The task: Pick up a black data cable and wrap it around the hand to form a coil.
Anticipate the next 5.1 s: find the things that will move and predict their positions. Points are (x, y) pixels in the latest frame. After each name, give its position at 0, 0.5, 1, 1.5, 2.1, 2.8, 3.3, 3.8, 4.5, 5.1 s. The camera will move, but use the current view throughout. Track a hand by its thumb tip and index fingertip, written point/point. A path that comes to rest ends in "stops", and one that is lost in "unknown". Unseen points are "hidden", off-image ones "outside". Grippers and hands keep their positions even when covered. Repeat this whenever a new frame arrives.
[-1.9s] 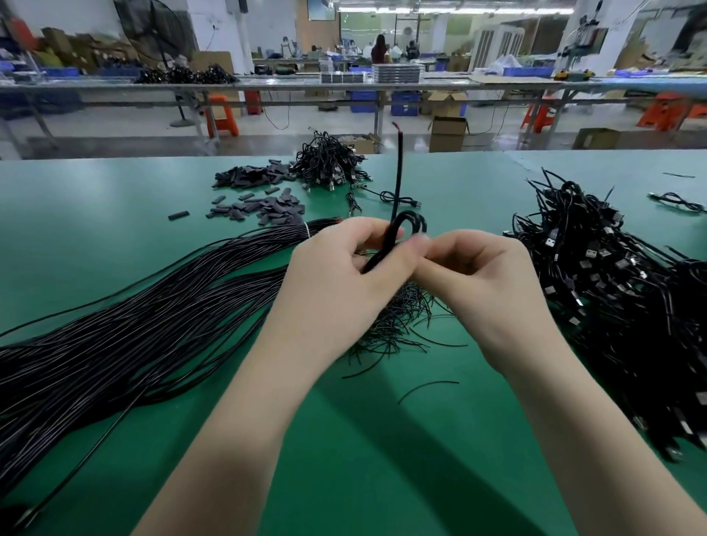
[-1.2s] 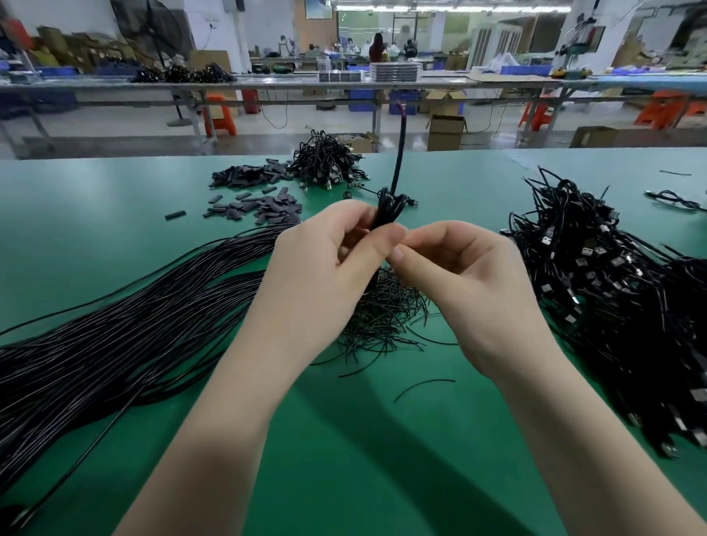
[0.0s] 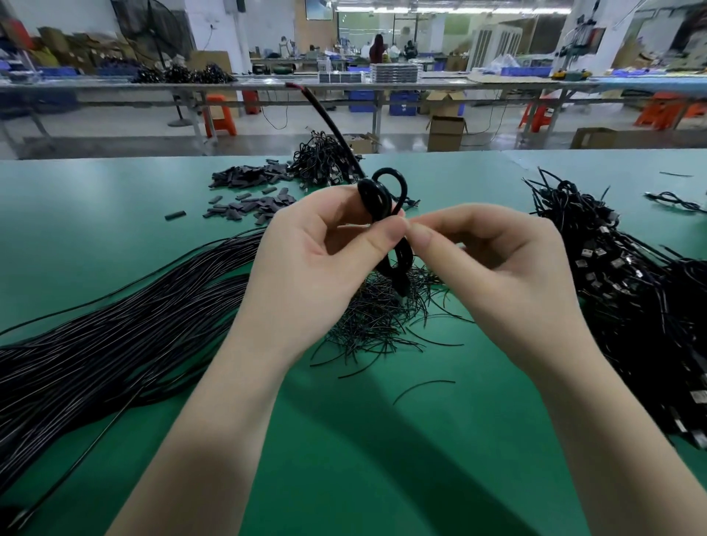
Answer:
black USB cable: (390, 219) (401, 240) (389, 238) (387, 221) (390, 239) (400, 234) (388, 233) (388, 237) (390, 243) (437, 234)
left hand: (412, 216)/(417, 208) (425, 255)/(435, 229) (401, 230)/(410, 240) (399, 221)/(397, 209) (406, 230)/(411, 236) (415, 243)/(413, 214) (398, 219)/(397, 214) (406, 251)/(396, 221) (401, 225)/(420, 246) (407, 222)/(430, 272)
right hand: (407, 226)/(399, 233) (424, 259)/(401, 254) (413, 230)/(405, 228) (399, 241)/(389, 241) (417, 227)/(406, 229) (416, 243)/(403, 248) (412, 223)/(402, 225) (408, 253)/(391, 247) (412, 235)/(396, 233) (446, 225)/(428, 221)

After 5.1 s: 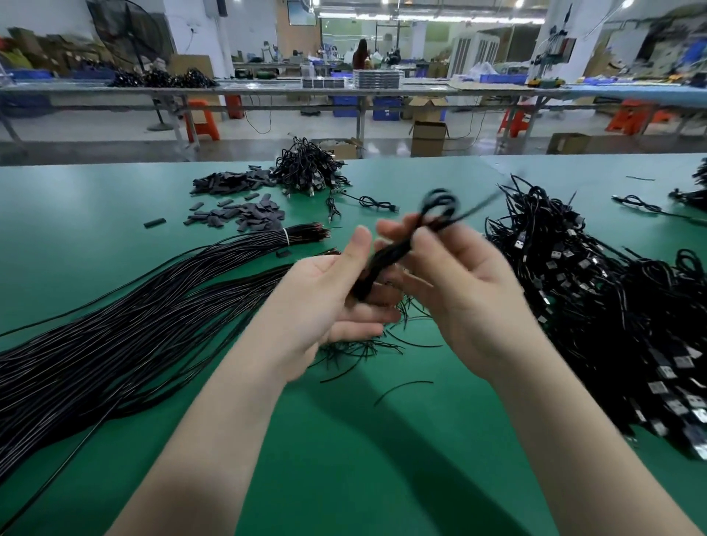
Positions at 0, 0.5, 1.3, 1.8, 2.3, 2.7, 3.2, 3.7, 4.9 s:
black USB cable: hidden hidden (104, 275) (69, 338) (365, 365) (486, 468) (422, 248) (325, 335) (288, 243)
left hand: (378, 231)/(402, 277) (261, 268)/(266, 250) (100, 281)/(105, 280) (117, 402)/(119, 396) (185, 400)/(200, 393) (288, 418)/(303, 388) (337, 176)/(335, 155) (314, 196)/(328, 237) (289, 157)/(346, 188)
right hand: (414, 233)/(398, 229) (611, 280)/(658, 264) (303, 346)/(309, 294) (98, 86)/(117, 102) (510, 220)/(505, 230) (571, 532)/(565, 530) (382, 220)/(378, 237) (333, 344)/(356, 384) (333, 339)/(337, 381)

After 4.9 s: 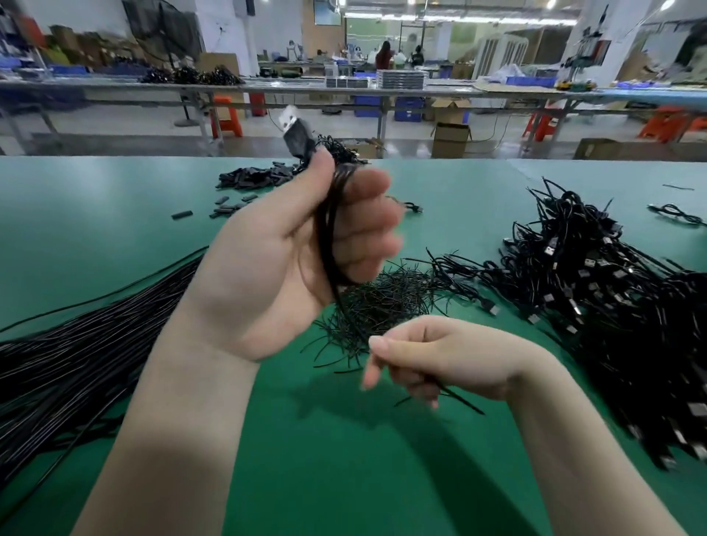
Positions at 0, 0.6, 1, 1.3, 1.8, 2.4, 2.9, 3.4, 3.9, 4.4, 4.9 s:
black USB cable: (328, 238) (350, 234) (383, 264) (390, 274) (388, 260) (429, 332) (425, 409) (348, 242) (374, 252) (392, 280) (406, 289)
black twist tie: (439, 351) (439, 351) (439, 351) (439, 351) (439, 351) (439, 351) (439, 351) (432, 347) (423, 264) (395, 273) (406, 281)
left hand: (337, 150)/(399, 182) (343, 170)/(385, 187) (397, 212)/(411, 243) (398, 221)/(416, 256) (389, 205)/(421, 241) (413, 332)/(452, 265) (389, 437)/(385, 429) (348, 247)/(363, 269) (372, 258)/(387, 278) (397, 273)/(380, 285) (399, 279)/(376, 290)
right hand: (364, 337)/(366, 379) (364, 307)/(369, 356) (360, 284)/(370, 266) (358, 286)/(370, 270) (357, 287)/(365, 274) (411, 318)/(418, 352) (416, 401)/(445, 427) (433, 345)/(445, 347) (415, 283)/(411, 279) (402, 275)/(395, 276) (407, 281)/(407, 281)

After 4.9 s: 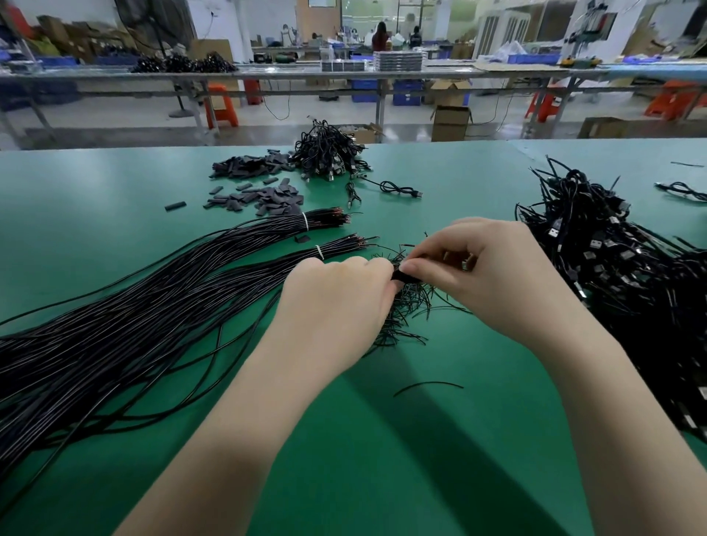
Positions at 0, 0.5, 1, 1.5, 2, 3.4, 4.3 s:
black USB cable: (402, 275) (450, 261) (385, 219) (392, 234) (389, 235) (382, 229) (366, 239)
black twist tie: (402, 267) (401, 250) (400, 230) (396, 240) hidden (396, 234) (383, 239)
left hand: (395, 265)/(371, 278) (453, 262)/(445, 302) (378, 217)/(390, 258) (384, 226)/(402, 255) (398, 236)/(407, 230) (393, 232)/(389, 225) (381, 231)/(389, 238)
right hand: (404, 266)/(403, 267) (458, 266)/(453, 267) (417, 218)/(395, 242) (390, 241)/(394, 243) (389, 243)/(397, 252) (389, 245)/(397, 236) (401, 228)/(378, 255)

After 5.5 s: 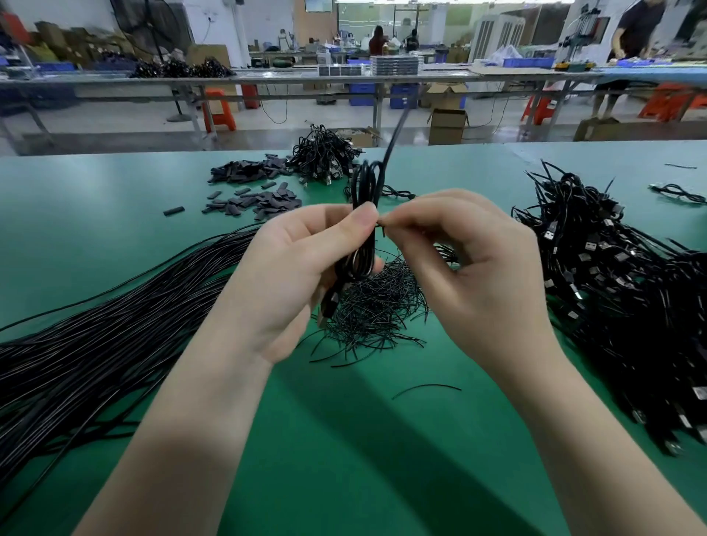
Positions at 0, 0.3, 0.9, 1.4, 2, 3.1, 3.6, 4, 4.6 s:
black USB cable: (363, 227) (368, 221) (379, 230) (371, 242) (379, 235) (386, 259) (572, 237) hidden hidden
black twist tie: (381, 224) (385, 225) (402, 245) (389, 239) hidden hidden hidden hidden hidden
left hand: (386, 213)/(384, 232) (382, 222)/(388, 228) (399, 236)/(399, 220) (394, 234)/(377, 250) (394, 247)/(387, 227) (393, 257)/(410, 270) (394, 316)/(390, 304) (216, 310)/(204, 284) (172, 296)/(178, 304)
right hand: (392, 225)/(381, 220) (387, 225)/(375, 234) (411, 246)/(389, 247) (403, 238)/(398, 238) (396, 243)/(378, 246) (393, 265)/(371, 230) (553, 240)/(536, 242) outside (455, 340)/(460, 321)

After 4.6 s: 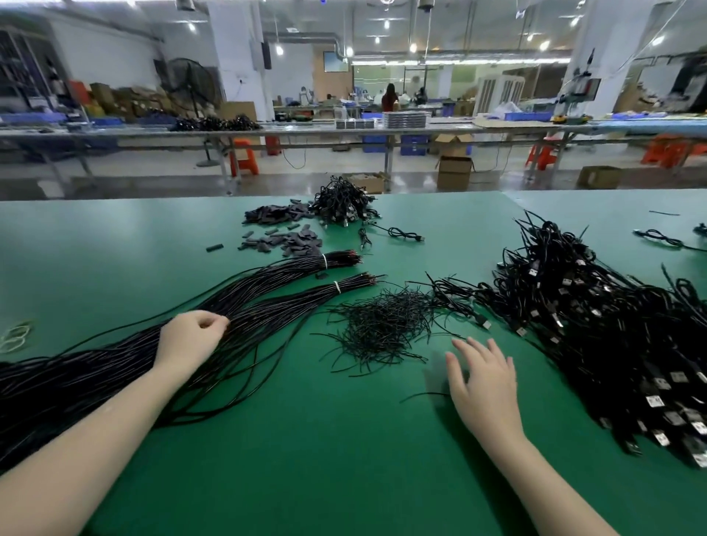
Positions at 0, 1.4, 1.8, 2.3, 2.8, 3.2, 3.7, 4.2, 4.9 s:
black USB cable: (226, 323) (351, 350) (406, 364) (393, 341) (359, 327) (394, 260) (362, 320) (350, 266) (351, 275)
left hand: (223, 315)/(226, 322) (171, 278)/(179, 286) (343, 225)/(358, 235) (329, 225)/(355, 229) (366, 234)/(364, 273) (372, 248)/(406, 264) (393, 278)/(398, 340) (363, 229)/(371, 267) (347, 225)/(367, 239)
right hand: (450, 356)/(456, 342) (518, 430)/(543, 431) (474, 413)/(466, 386) (363, 288)/(360, 310) (355, 329)/(376, 370) (407, 264)/(388, 286) (409, 287)/(434, 314) (381, 306)/(415, 331) (377, 311)/(365, 331)

